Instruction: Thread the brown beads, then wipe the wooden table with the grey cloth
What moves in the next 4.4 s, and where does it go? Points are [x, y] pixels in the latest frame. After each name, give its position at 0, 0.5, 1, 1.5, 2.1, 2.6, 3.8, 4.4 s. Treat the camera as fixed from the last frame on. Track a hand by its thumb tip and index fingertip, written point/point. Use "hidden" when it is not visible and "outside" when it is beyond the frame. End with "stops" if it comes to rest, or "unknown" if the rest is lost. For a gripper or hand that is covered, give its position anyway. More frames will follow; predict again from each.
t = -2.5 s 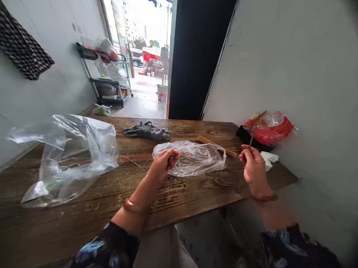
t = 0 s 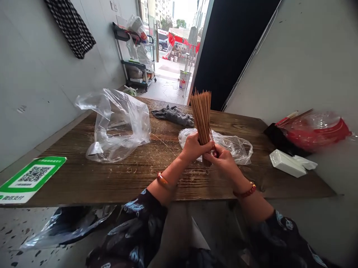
bundle of bamboo skewers: [204, 128] [218, 142] [219, 144] [222, 145] stops
pair of thin bamboo skewers: hidden [308, 133] [323, 125] outside outside [310, 44] [264, 91] [260, 104]
left hand: [212, 143]/[209, 142] [220, 157]/[215, 158] [218, 157]/[215, 159] [220, 161]/[216, 161] stops
right hand: [204, 153]/[209, 155] [274, 140]/[255, 141] [283, 131]/[270, 135] outside/[351, 62] outside/[321, 52] [265, 72]/[260, 96] outside/[278, 38] [300, 84]/[256, 84]

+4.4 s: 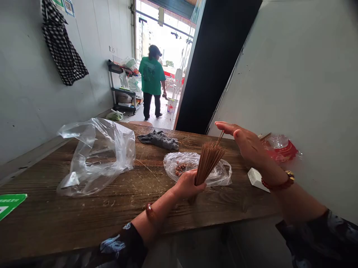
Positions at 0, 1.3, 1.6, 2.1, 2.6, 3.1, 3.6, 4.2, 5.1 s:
bundle of bamboo skewers: [204, 169] [205, 170] [204, 169] [204, 168] [204, 168] [203, 169] [205, 167] [221, 166] [199, 151]
left hand: [202, 184]/[198, 184] [203, 186]/[199, 183] [203, 185]/[198, 183] [202, 184]/[197, 184] [201, 184]/[196, 183] [201, 184]/[197, 183] [201, 185]/[200, 185] [198, 166]/[202, 178] [205, 171]/[206, 175]
right hand: [236, 129]/[217, 125] [222, 132]/[223, 132] [225, 127]/[226, 128] [213, 145]/[220, 149] [216, 137]/[206, 141] [225, 134]/[211, 133] [196, 180]/[194, 161] [228, 145]/[225, 154] [197, 158]/[193, 162]

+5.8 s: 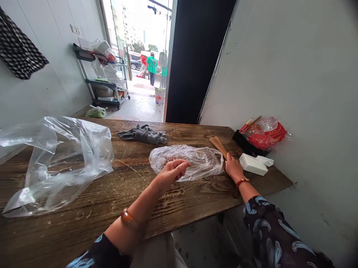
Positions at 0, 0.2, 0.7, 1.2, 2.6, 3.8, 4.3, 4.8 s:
left hand: [188, 163]/[191, 168] [184, 164]/[186, 162] [171, 153]/[177, 156] [171, 151]/[175, 162] [178, 158]/[177, 155] [174, 154]/[171, 157] [175, 158]/[172, 159] [171, 162]/[170, 161]
right hand: [227, 161]/[227, 154] [230, 158]/[231, 151] [187, 151]/[183, 147] [171, 159]/[170, 156] [172, 158]/[172, 157] [174, 156]/[172, 157] [172, 158]/[172, 158] [172, 158]/[171, 165]

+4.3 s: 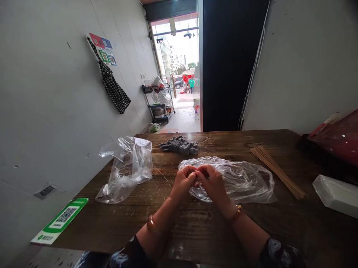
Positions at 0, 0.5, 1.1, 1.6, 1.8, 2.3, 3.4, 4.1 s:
right hand: [198, 172]/[198, 172] [197, 172]/[198, 179] [198, 174]/[196, 181] unknown

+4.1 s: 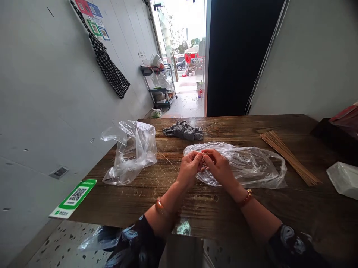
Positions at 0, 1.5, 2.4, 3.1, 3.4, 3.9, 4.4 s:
small brown bead: [202, 153] [212, 154] [209, 167] [218, 157] [215, 157] [209, 155] [206, 151]
left hand: [205, 153]/[202, 159] [203, 152]/[200, 158] [207, 169]/[207, 173] [50, 240]/[52, 237] unknown
right hand: [205, 155]/[203, 155] [213, 154]/[210, 153] [212, 156]/[212, 161] [217, 158]/[217, 162] [215, 157]/[214, 162] [208, 157]/[208, 154] [207, 153]/[208, 153]

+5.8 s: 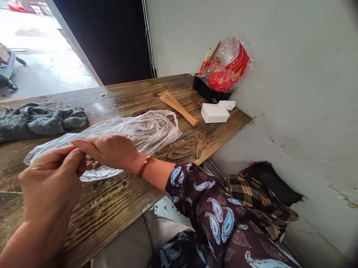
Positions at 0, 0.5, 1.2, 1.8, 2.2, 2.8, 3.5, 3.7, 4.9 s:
small brown bead: hidden [70, 159] [75, 162] [88, 153] [97, 143] [101, 148] [100, 151] [87, 152] [58, 176]
right hand: [72, 146]/[90, 148] [75, 159]/[69, 159] [67, 164]/[78, 161] [86, 153]/[83, 154] [95, 143]/[93, 144] [99, 150]/[97, 145] [97, 155]/[95, 149] [86, 156]/[86, 150] [68, 174]/[57, 176]

